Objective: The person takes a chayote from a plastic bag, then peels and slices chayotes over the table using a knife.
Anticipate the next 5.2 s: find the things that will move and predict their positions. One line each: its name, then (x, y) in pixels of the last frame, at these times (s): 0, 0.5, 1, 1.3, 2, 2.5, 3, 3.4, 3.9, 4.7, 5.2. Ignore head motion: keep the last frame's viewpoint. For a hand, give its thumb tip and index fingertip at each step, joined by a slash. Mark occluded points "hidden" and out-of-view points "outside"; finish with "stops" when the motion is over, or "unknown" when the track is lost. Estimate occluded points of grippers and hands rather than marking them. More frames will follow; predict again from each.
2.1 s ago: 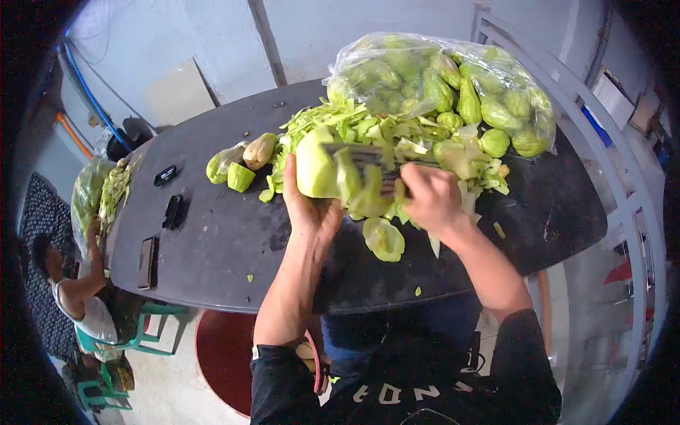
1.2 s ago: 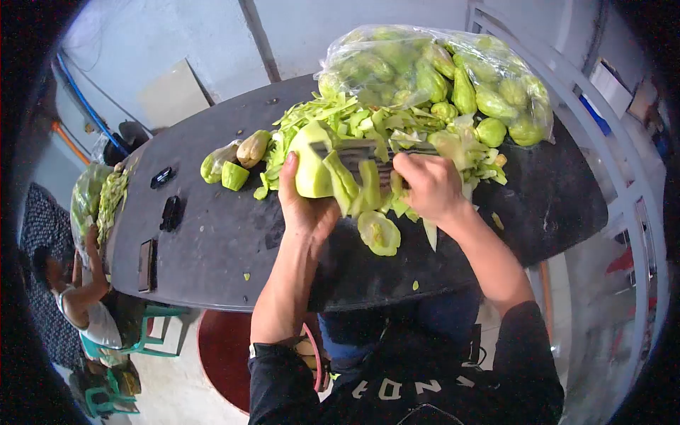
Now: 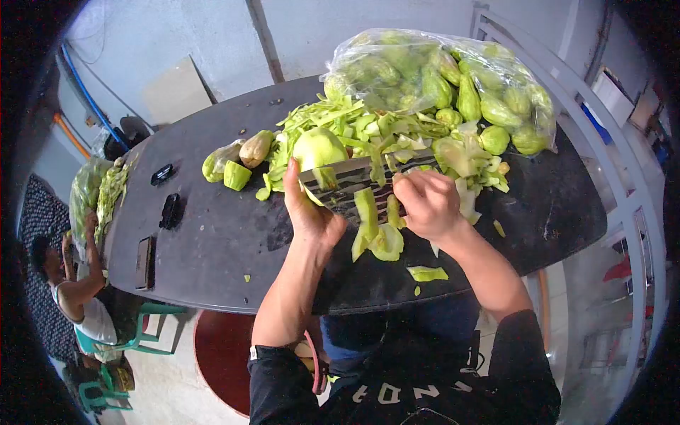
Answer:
peeled chayote: (319, 157) (322, 179) (314, 182) (322, 178) (319, 176) (318, 175) (313, 172) (316, 179) (319, 184) (315, 169) (326, 167)
striped cleaver knife with wooden handle: (367, 183) (381, 166) (378, 173) (390, 143) (352, 207) (366, 185) (349, 208) (374, 169) (368, 176) (351, 205) (360, 193)
left hand: (284, 159)/(327, 144) (293, 170)/(326, 142) (281, 174)/(323, 142) (289, 169)/(333, 140) unknown
right hand: (398, 198)/(402, 188) (408, 181)/(417, 179) (401, 192)/(409, 186) (415, 169)/(420, 158) (384, 207)/(385, 203) (397, 195)/(397, 187) (382, 208)/(383, 208) (398, 188)/(397, 181) (392, 187)/(399, 181) (380, 210)/(383, 203) (390, 202)/(395, 198)

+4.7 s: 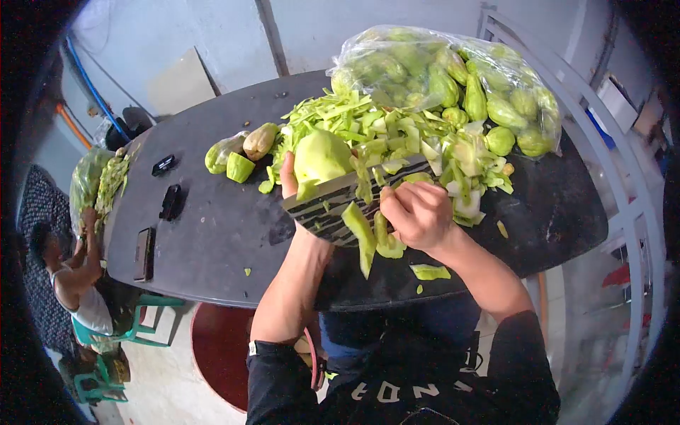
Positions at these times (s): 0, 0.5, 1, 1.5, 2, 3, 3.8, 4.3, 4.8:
striped cleaver knife with wooden handle: (357, 200) (367, 188) (386, 149) (349, 207) (373, 164) (391, 146) (365, 182) (367, 185) (373, 175)
left hand: (283, 152)/(329, 138) (298, 151)/(334, 142) (295, 152)/(335, 138) (284, 154)/(329, 144) (284, 155)/(321, 135) (282, 150)/(332, 131) (289, 162)/(320, 141) (297, 159)/(325, 142) (295, 156)/(317, 136)
right hand: (387, 206)/(389, 199) (396, 198)/(402, 195) (411, 176)/(417, 163) (380, 210)/(383, 204) (397, 186)/(408, 178) (416, 172)/(421, 160) (389, 196)/(394, 189) (389, 200)/(395, 194) (399, 185)/(405, 179)

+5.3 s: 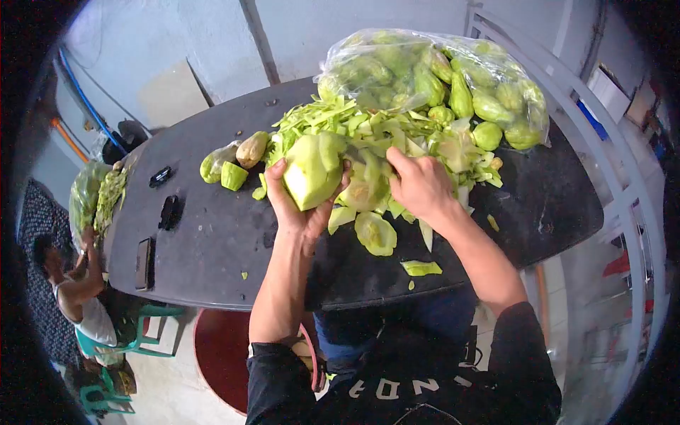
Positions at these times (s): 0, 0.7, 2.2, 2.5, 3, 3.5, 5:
peeled chayote: (313, 170) (311, 163) (312, 169) (315, 170) (308, 165) (301, 167) (305, 158)
striped cleaver knife with wooden handle: (370, 165) (346, 192) (367, 158) (375, 146) (350, 185) (355, 178) (400, 145)
left hand: (277, 159)/(316, 137) (278, 162)/(315, 145) (282, 162)/(312, 141) (276, 161)/(317, 142) (269, 165)/(308, 148) (266, 165)/(300, 142) (284, 150)/(284, 138)
right hand: (396, 174)/(399, 161) (372, 203)/(374, 192) (392, 178)/(393, 165) (403, 172)/(404, 156) (381, 196)/(383, 189) (384, 190)/(385, 185) (413, 157)/(422, 148)

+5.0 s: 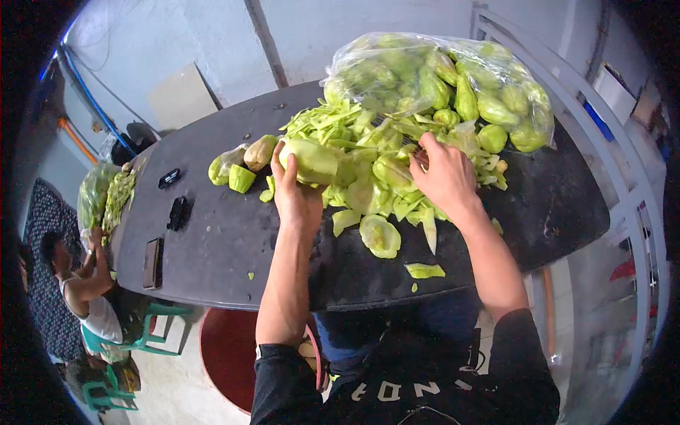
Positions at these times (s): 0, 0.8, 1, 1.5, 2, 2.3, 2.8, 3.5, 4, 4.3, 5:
peeled chayote: (309, 161) (319, 176) (319, 176) (319, 176) (319, 176) (319, 176) (319, 176) (319, 176) (319, 176) (319, 176) (303, 129)
striped cleaver knife with wooden handle: (404, 149) (436, 146) (442, 142) (444, 144) (435, 146) (443, 142) (441, 140) (435, 135) (432, 131) (419, 122) (336, 122)
left hand: (290, 154)/(289, 142) (383, 185)/(416, 151) (365, 160)/(393, 119) (386, 150)/(429, 123) (377, 133)/(429, 113) (409, 141)/(451, 127) (404, 142)/(440, 126) (380, 128)/(415, 113) (334, 113)/(330, 101) (338, 185)/(321, 150) (281, 117)/(311, 116)
right hand: (416, 160)/(425, 152) (425, 160)/(440, 152) (432, 160)/(442, 152) (429, 162)/(430, 160) (424, 168)/(423, 165) (421, 168)/(421, 165) (421, 169)/(420, 165) (436, 156)/(434, 152) (436, 151)/(440, 149) (432, 142)/(445, 134) (357, 149)/(365, 140)

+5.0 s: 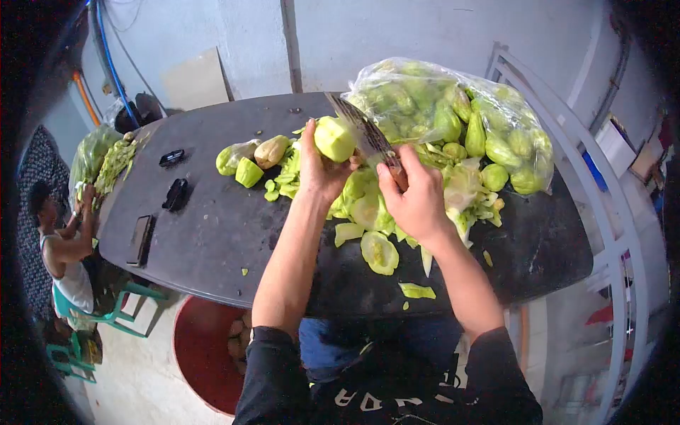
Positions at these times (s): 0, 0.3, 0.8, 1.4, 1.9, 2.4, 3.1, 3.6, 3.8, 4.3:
peeled chayote: (335, 138) (331, 148) (331, 150) (329, 157) (320, 161) (323, 165) (339, 170) (334, 175) (334, 174) (350, 179)
striped cleaver knife with wooden handle: (368, 138) (360, 154) (359, 159) (365, 167) (374, 167) (371, 170) (375, 170) (377, 173) stops
left hand: (309, 121)/(337, 127) (307, 128)/(333, 131) (307, 129)/(331, 131) (308, 134)/(322, 130) (316, 139)/(322, 129) (322, 144)/(320, 136) (329, 148)/(329, 140) (342, 159)/(330, 142) (340, 158)/(331, 139) (350, 165)/(335, 143)
right hand: (382, 167)/(391, 160) (376, 184)/(382, 179) (375, 192)/(381, 183) (374, 198)/(382, 194) (378, 198)/(385, 189) (375, 199)/(382, 191) (378, 199)/(386, 187) (376, 204)/(380, 196) (374, 201)/(380, 192) (383, 203)/(387, 191)

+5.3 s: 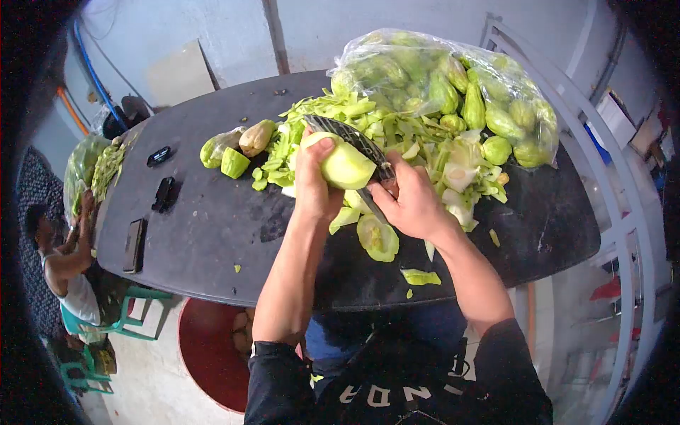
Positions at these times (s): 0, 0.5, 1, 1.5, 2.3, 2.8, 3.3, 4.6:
peeled chayote: (341, 160) (357, 160) (349, 160) (348, 170) (356, 151) (321, 153) (338, 151) (331, 148)
striped cleaver knife with wooden handle: (359, 155) (373, 185) (360, 193) (362, 202) (363, 201) (370, 189) (410, 146) (384, 163)
peeled chayote half: hidden hidden hidden hidden hidden (371, 140) (376, 150) (351, 229)
left hand: (324, 141)/(329, 127) (338, 141)/(350, 135) (330, 142)/(340, 137) (330, 148)/(355, 145) (342, 138)/(340, 129) (290, 130)/(303, 125) (296, 142)/(330, 133) (303, 139)/(327, 123)
right hand: (372, 183)/(381, 172) (377, 187)/(374, 168) (362, 198)/(366, 191) (368, 207)/(365, 190) (353, 190)/(364, 192) (375, 159)/(380, 166) (414, 134)/(420, 142) (400, 151)/(404, 165)

